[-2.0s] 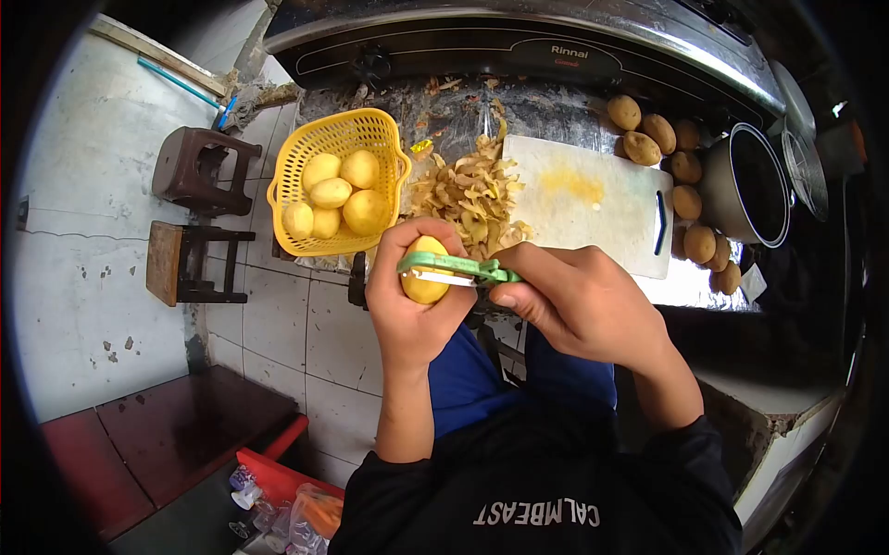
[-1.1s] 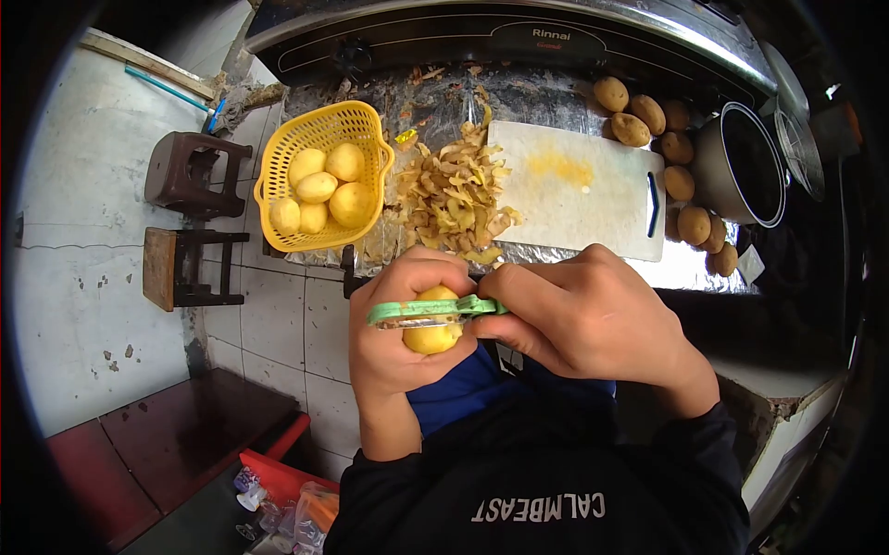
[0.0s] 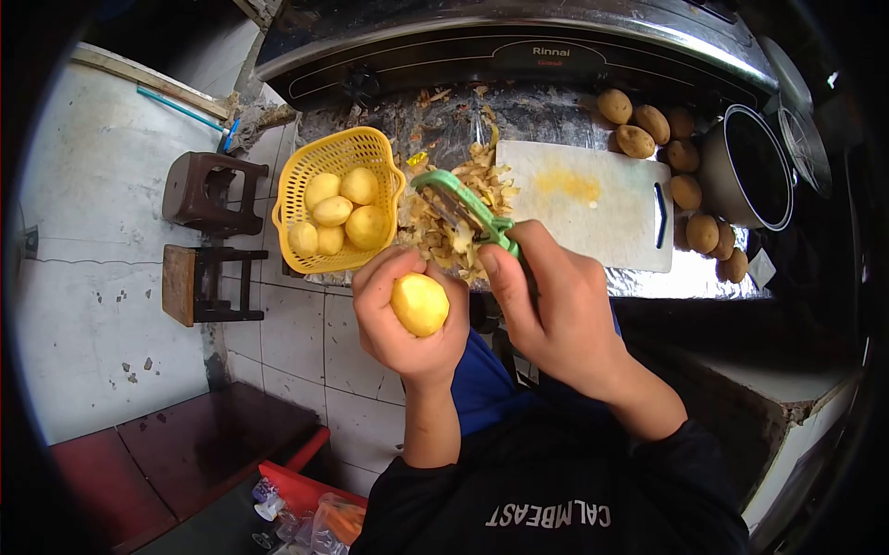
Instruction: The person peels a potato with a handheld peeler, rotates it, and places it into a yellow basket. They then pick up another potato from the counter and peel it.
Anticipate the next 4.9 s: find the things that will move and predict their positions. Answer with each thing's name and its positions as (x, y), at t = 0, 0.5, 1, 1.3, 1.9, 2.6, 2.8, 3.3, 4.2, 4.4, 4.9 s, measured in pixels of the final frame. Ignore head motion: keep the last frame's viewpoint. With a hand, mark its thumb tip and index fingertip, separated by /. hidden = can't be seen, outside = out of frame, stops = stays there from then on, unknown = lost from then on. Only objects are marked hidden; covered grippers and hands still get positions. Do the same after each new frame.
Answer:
green handheld peeler: (472, 212) (483, 174) (574, 235) (652, 290) (728, 351) (715, 344) (661, 319) (560, 347) (473, 398) (462, 399) (450, 401)
peeled yellow potato: (420, 304) (378, 297) (331, 167) stops
oval potato: (651, 123) (651, 123) (651, 123) (651, 123) (656, 125) (652, 273) (612, 324) (520, 353) (465, 361) (453, 362) (438, 371)
left hand: (442, 259)/(404, 256) (408, 272)/(359, 256) (301, 196)/(270, 163) (343, 187)/(315, 155) (684, 154)/(658, 121) (684, 333)/(687, 249) (636, 380)/(639, 281) (504, 362)/(533, 327) (422, 371)/(453, 354) (412, 378)/(440, 360) (396, 384)/(419, 364)
right hand: (480, 263)/(503, 253) (469, 217)/(500, 202) (561, 263)/(579, 260) (644, 321)/(640, 311) (719, 373)/(713, 359) (708, 373)/(702, 357) (656, 360)/(649, 338) (552, 374)/(543, 373) (490, 422)/(506, 410) (487, 424)/(503, 411) (471, 428)/(495, 420)

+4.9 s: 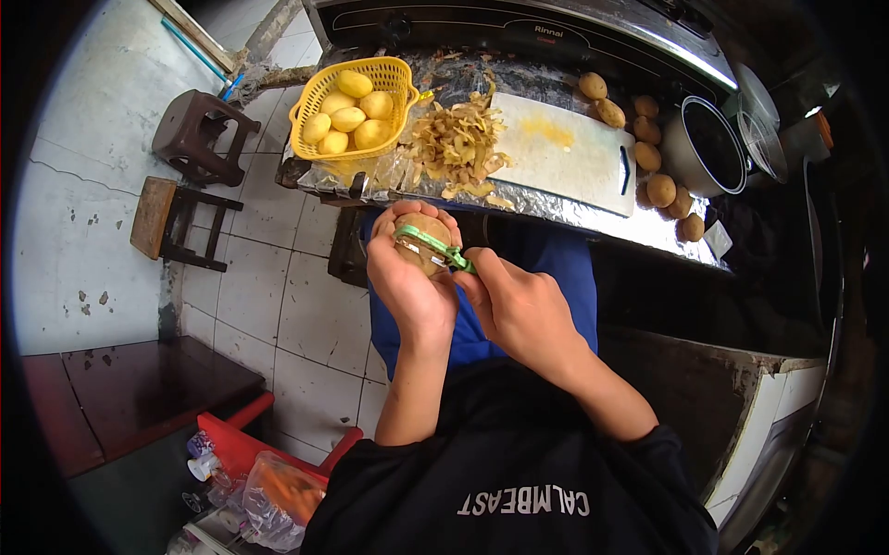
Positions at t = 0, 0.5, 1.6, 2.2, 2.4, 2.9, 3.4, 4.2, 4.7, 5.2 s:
green handheld peeler: (438, 248) (439, 227) (437, 220) (464, 116) (450, 105) (454, 143) (460, 140) (440, 170) stops
oval potato: (422, 243) (412, 242) (407, 251) (413, 193) (441, 199) (419, 163) (446, 190) (417, 199) (392, 212) (388, 206)
left hand: (389, 224)/(415, 208) (376, 223)/(406, 205) (364, 225)/(407, 195) (384, 164)/(415, 148) (427, 158)/(442, 158) (379, 138)/(410, 112) (400, 162)/(454, 149) (370, 170)/(423, 151) (337, 200)/(391, 161) (322, 199)/(366, 160)
right hand: (454, 282)/(479, 277) (456, 260)/(482, 259) (454, 256)/(479, 252) (477, 140)/(495, 132) (471, 128)/(482, 107) (455, 177)/(471, 161) (468, 205)/(467, 146) (462, 203)/(489, 198) (457, 211)/(485, 211) (461, 210)/(490, 215)

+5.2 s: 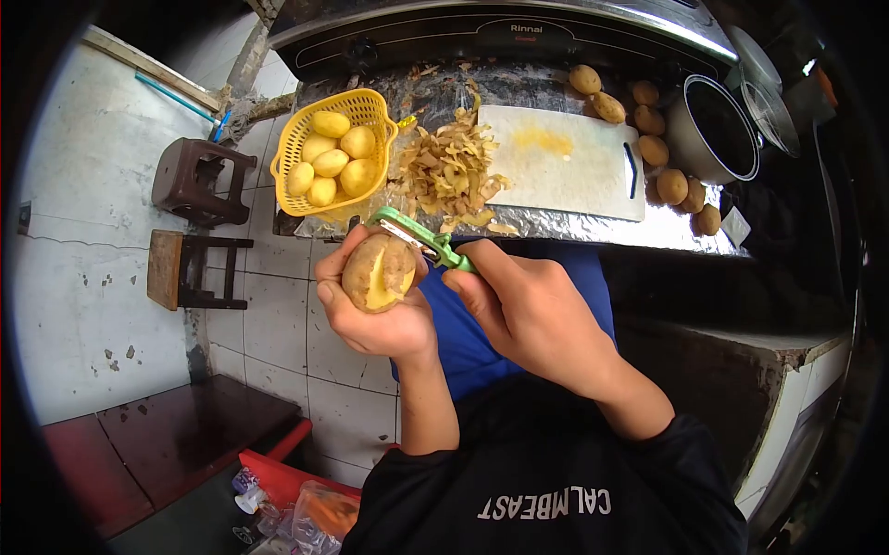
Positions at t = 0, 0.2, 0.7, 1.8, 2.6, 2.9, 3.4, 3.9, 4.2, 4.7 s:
green handheld peeler: (428, 241) (426, 235) (428, 222) (451, 170) (448, 102) (440, 123) (426, 190) (433, 250) (415, 250) (405, 233)
oval potato: (379, 272) (381, 273) (392, 262) (424, 199) (393, 220) (386, 202) (426, 232) (419, 231) (413, 240) (406, 268)
left hand: (309, 285)/(347, 231) (308, 286)/(352, 234) (332, 262)/(379, 224) (376, 171)/(428, 175) (338, 204)/(391, 182) (344, 203)/(375, 166) (382, 210)/(421, 185) (368, 212)/(433, 186) (357, 229)/(416, 193) (348, 250)/(402, 209)
right hand: (451, 282)/(483, 279) (450, 276)/(482, 273) (459, 261)/(480, 262) (475, 202)/(494, 213) (481, 151)/(493, 114) (437, 176)/(457, 155) (450, 234)/(435, 177) (461, 265)/(489, 247) (450, 262)/(478, 248) (437, 255)/(467, 241)

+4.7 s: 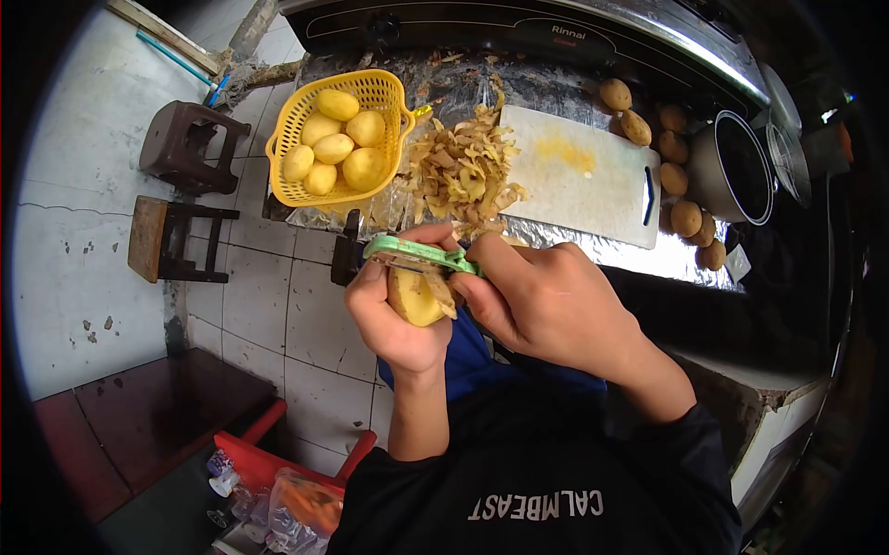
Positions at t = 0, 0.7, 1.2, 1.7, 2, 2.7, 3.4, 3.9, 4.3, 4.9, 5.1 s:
green handheld peeler: (425, 257) (440, 213) (451, 186) (449, 129) (487, 76) (606, 286) (546, 373) (509, 388) (516, 359) (508, 335) (496, 207)
oval potato: (420, 291) (433, 262) (417, 217) (443, 175) (424, 146) (434, 342) (515, 397) (497, 384) (498, 389) (502, 383) (470, 276)
left hand: (354, 265)/(420, 223) (377, 252)/(442, 200) (371, 200)/(438, 160) (390, 149)/(456, 121) (374, 118)/(429, 97) (417, 355)/(433, 292) (488, 370)/(537, 367) (470, 362)/(512, 358) (463, 368)/(500, 355) (469, 364)/(516, 331) (434, 245)/(494, 217)
right hand: (461, 287)/(494, 273) (472, 233)/(499, 230) (479, 204)/(505, 204) (472, 147)/(482, 155) (490, 104)/(502, 127) (600, 314)/(589, 312) (539, 412)/(536, 372) (524, 408)/(548, 402) (528, 389)/(549, 384) (529, 360)/(544, 354) (516, 245)/(533, 241)

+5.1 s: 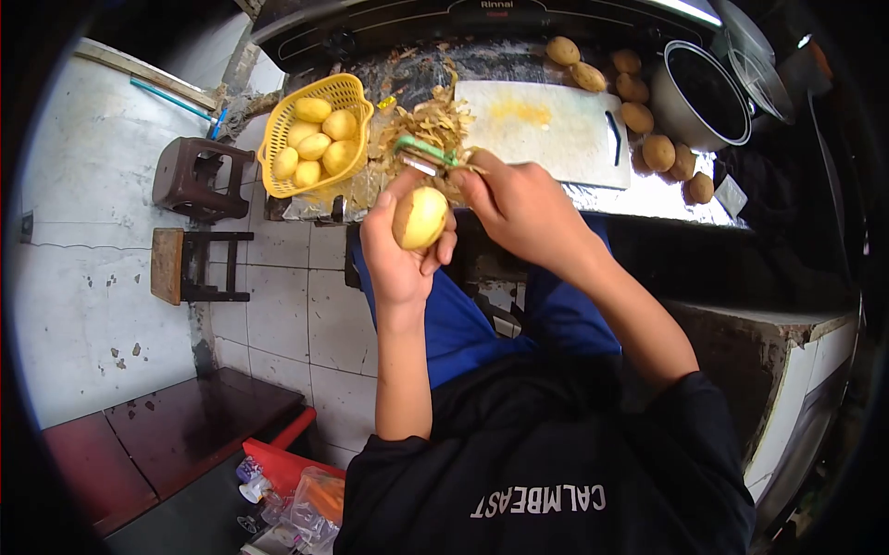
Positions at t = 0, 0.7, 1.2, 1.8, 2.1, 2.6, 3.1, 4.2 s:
green handheld peeler: (432, 154) (407, 206) (385, 224) (370, 189) (373, 133) (380, 120) (401, 162) (368, 184)
oval potato: (420, 218) (381, 208) (378, 224) (366, 254) (360, 214) (364, 172) (385, 211) (357, 228)
left hand: (378, 191)/(437, 166) (342, 196)/(395, 174) (335, 218)/(384, 189) (316, 253)/(352, 211) (320, 210)/(358, 157) (320, 177)/(356, 133) (337, 192)/(383, 176) (293, 217)/(345, 175)
right hand: (454, 183)/(477, 181) (422, 230)/(459, 221) (405, 245)/(446, 237) (382, 216)/(428, 229) (385, 155)/(407, 190) (364, 180)/(396, 146) (419, 193)/(446, 178) (394, 212)/(431, 209)

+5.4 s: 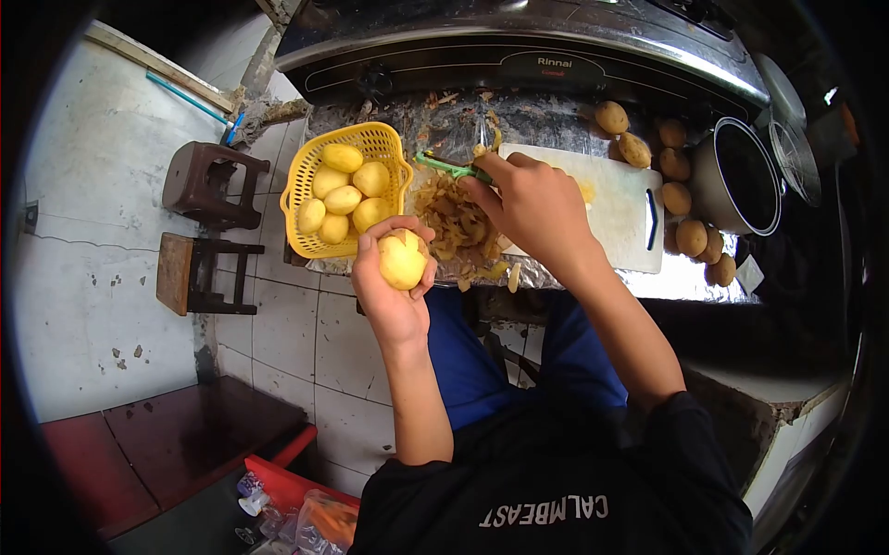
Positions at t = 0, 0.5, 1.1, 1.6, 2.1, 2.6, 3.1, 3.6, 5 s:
green handheld peeler: (453, 169) (438, 245) (436, 296) (435, 213) (457, 196) (418, 233) (454, 175) (467, 174) (421, 322)
oval potato: (401, 259) (413, 278) (422, 332) (421, 293) (397, 268) (410, 286) (377, 280) (389, 283) (412, 313)
left hand: (357, 235)/(408, 223) (452, 296)/(423, 234) (451, 353)/(440, 277) (461, 313)/(442, 243) (434, 279)/(412, 226) (442, 302)/(417, 239) (417, 295)/(380, 228) (410, 292)/(394, 239) (359, 288)/(430, 279)
right hand: (467, 182)/(494, 180) (467, 272)/(492, 263) (468, 322)/(490, 306) (457, 252)/(478, 255) (459, 239)/(487, 222) (439, 261)/(462, 256) (459, 230)/(493, 189) (468, 210)/(494, 194) (453, 347)/(468, 313)

